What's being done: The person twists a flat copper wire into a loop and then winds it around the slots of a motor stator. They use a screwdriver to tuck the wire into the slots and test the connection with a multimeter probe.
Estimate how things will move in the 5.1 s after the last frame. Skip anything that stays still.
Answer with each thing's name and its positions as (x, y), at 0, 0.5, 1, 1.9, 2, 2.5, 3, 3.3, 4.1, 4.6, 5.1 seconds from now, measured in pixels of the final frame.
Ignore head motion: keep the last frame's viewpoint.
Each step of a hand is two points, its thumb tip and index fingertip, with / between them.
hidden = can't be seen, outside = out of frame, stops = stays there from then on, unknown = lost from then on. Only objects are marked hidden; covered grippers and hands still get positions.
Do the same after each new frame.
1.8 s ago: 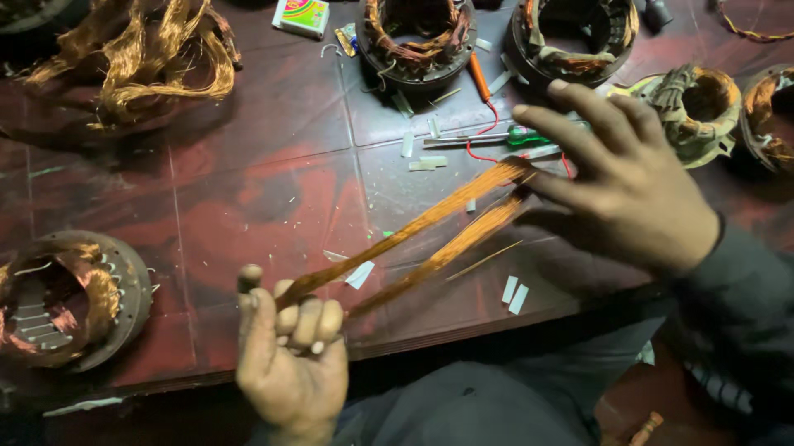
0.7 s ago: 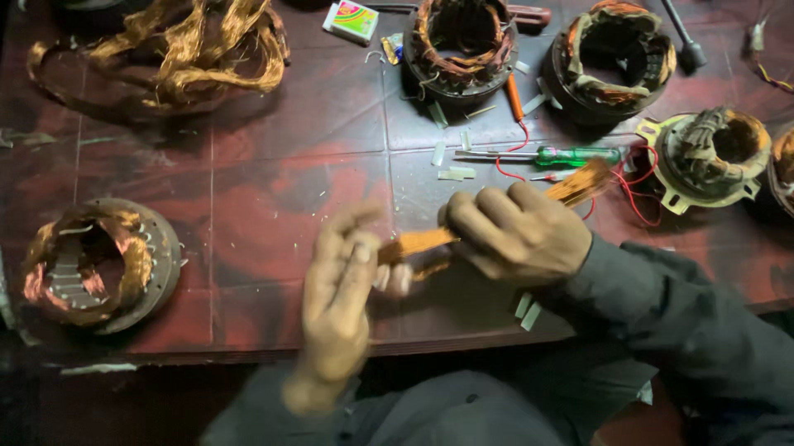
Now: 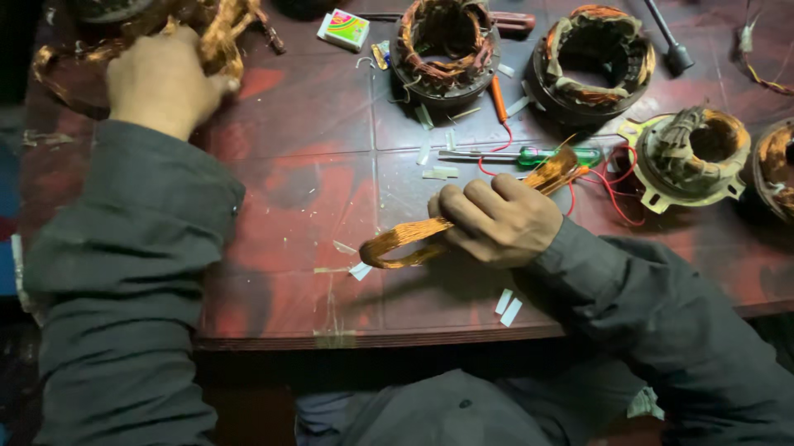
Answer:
long copper wire loop: (465, 213) (466, 219) (493, 218) (487, 212) (476, 215) (517, 177) (525, 181) (523, 200) (550, 215) (527, 253) (488, 275)
thin partly wound stator ring: hidden hidden hidden (382, 206) (380, 206) (376, 206) (372, 207) (374, 212) (365, 214) (357, 219) (351, 210)
right hand: (457, 221)/(444, 197) (455, 221)/(441, 196) (483, 199)/(460, 180) (476, 203)/(446, 194) (469, 216)/(425, 206) (485, 177)/(500, 164) (498, 160)/(497, 143) (502, 159)/(501, 142) (524, 243)/(511, 223) (494, 288)/(483, 273) (471, 317)/(458, 294)

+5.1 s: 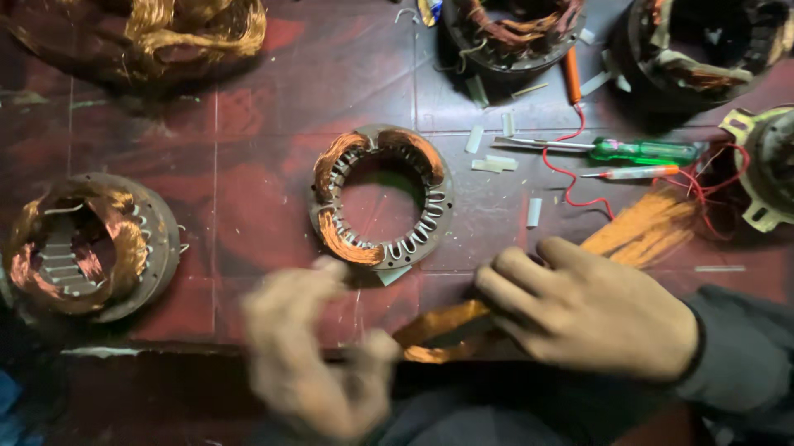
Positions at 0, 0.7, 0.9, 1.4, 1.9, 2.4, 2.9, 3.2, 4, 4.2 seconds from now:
long copper wire loop: (546, 275) (522, 262) (573, 238) (523, 252) (484, 267) (497, 264) (539, 263) (517, 275) (514, 271) (509, 288)
left hand: (385, 315)/(323, 261) (391, 312)/(396, 279) (401, 324)/(395, 296) (382, 349)/(365, 346) (343, 348)/(330, 346) (341, 318)/(331, 302) (342, 310)/(345, 294) (328, 331)/(319, 305) (354, 332)/(348, 304) (321, 339)/(321, 277)
right hand: (521, 322)/(506, 294) (523, 337)/(496, 302) (481, 355)/(458, 318) (475, 280)/(473, 262) (570, 161)/(567, 151) (594, 254)/(567, 210) (452, 342)/(439, 317) (515, 331)/(514, 310) (533, 334)/(539, 303) (619, 272)/(614, 254)

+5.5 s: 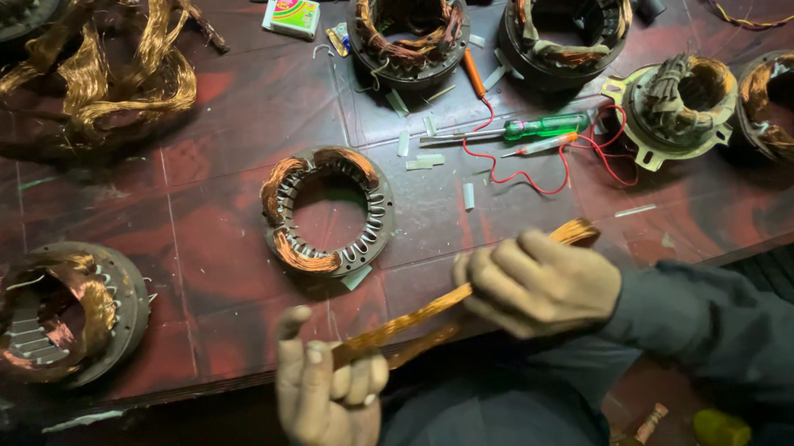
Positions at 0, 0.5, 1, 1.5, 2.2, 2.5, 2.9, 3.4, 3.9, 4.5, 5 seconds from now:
long copper wire loop: (447, 307) (439, 311) (458, 286) (469, 240) (471, 248) (469, 252) (475, 252) (485, 261) (481, 257) (504, 260) (486, 269)
left hand: (314, 348)/(309, 306) (350, 351)/(312, 298) (352, 311)/(341, 292) (376, 277)/(366, 259) (380, 286)/(373, 266) (373, 291)/(366, 272) (374, 288)/(370, 270) (382, 292)/(366, 270) (417, 342)/(406, 299) (429, 340)/(423, 320) (405, 334)/(401, 317)
right hand: (486, 287)/(462, 257) (516, 266)/(496, 237) (538, 256)/(518, 230) (446, 291)/(420, 256) (440, 248)/(399, 222) (446, 238)/(400, 218) (441, 270)/(407, 246) (438, 330)/(415, 294) (439, 342)/(419, 307) (479, 341)/(462, 308) (529, 299)/(520, 269)

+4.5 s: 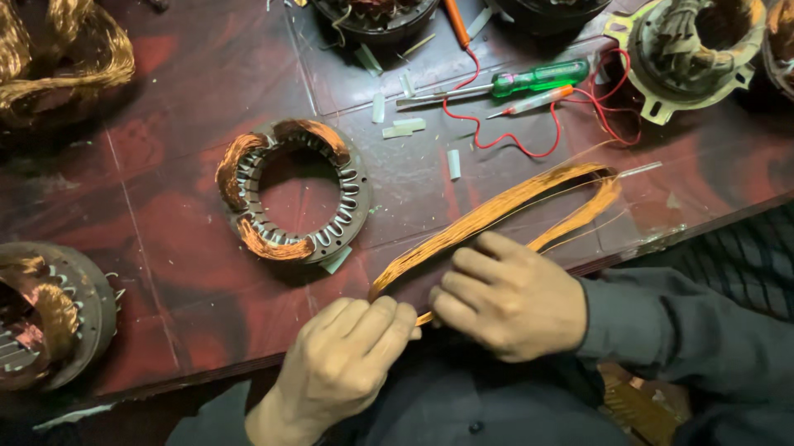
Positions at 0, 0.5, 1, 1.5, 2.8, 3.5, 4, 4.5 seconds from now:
long copper wire loop: (494, 242) (473, 253) (467, 259) (479, 276) (474, 264) (462, 251) (470, 268) (433, 284)
left hand: (411, 331)/(404, 310) (383, 328)/(377, 311) (360, 333)/(350, 322) (360, 337)/(345, 333) (376, 327)/(371, 322) (375, 319)/(369, 306) (375, 341)/(377, 325) (327, 356)/(334, 348)
right hand: (466, 327)/(447, 295) (522, 281)/(511, 249) (552, 242)/(566, 227) (578, 241)/(572, 230) (499, 298)/(493, 270) (445, 323)/(405, 296) (420, 312)/(394, 280) (541, 231)/(512, 195)

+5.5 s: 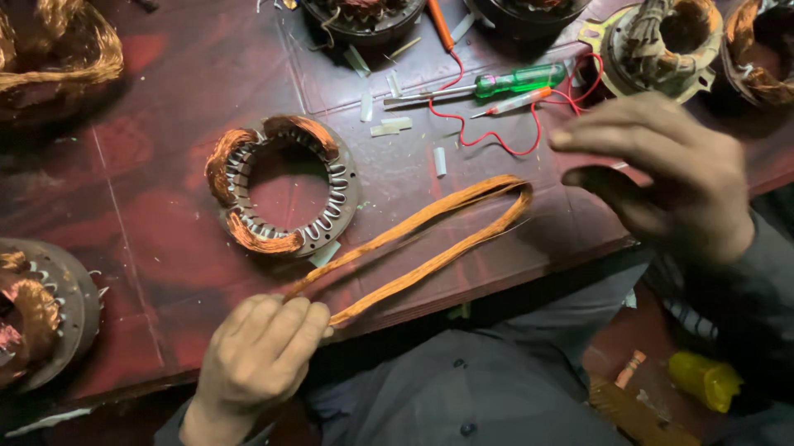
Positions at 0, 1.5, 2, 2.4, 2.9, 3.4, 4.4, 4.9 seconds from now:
long copper wire loop: (416, 251) (402, 274) (402, 254) (369, 247) (116, 64) (176, 84) (201, 98) (201, 98)
left hand: (327, 321)/(319, 301) (282, 338)/(273, 319) (300, 321)/(295, 303) (212, 353)/(206, 313) (102, 157)/(97, 136) (178, 182)/(169, 172) (183, 238)/(155, 208) (152, 178)/(226, 134)
right hand: (560, 192)/(552, 151) (541, 251)/(512, 231) (550, 238)/(511, 203) (563, 215)/(533, 182) (579, 213)/(558, 183) (543, 284)/(513, 260) (332, 246)/(284, 218) (358, 236)/(306, 221)

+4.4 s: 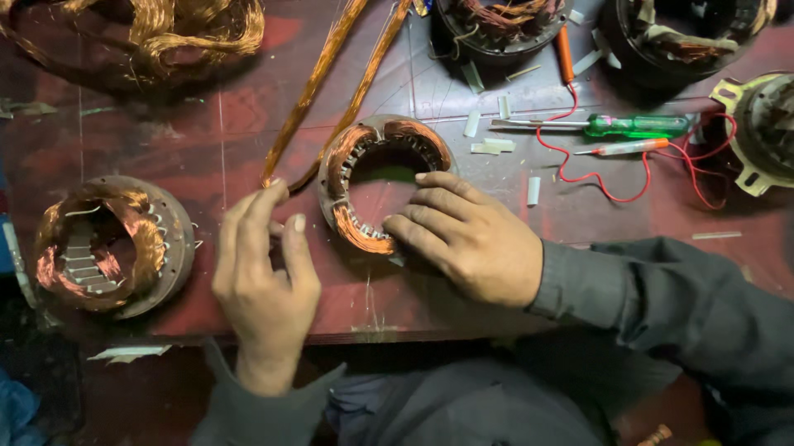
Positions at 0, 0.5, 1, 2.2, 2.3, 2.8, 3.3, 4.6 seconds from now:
thin partly wound stator ring: (387, 186) (426, 190) (415, 187) (442, 223) (439, 223) (424, 231) (438, 243) (424, 192)
left hand: (294, 215)/(279, 183) (312, 161)/(370, 128) (278, 151)/(346, 123) (309, 188)/(382, 153) (304, 199)/(374, 157) (311, 254)/(342, 190) (376, 271)/(343, 205) (301, 170)/(358, 142)
right hand: (427, 252)/(390, 215) (464, 250)/(423, 226) (586, 128)/(598, 91) (581, 176)/(584, 164) (589, 191)/(591, 175) (495, 258)/(536, 201) (526, 258)/(534, 244) (483, 276)/(524, 218)

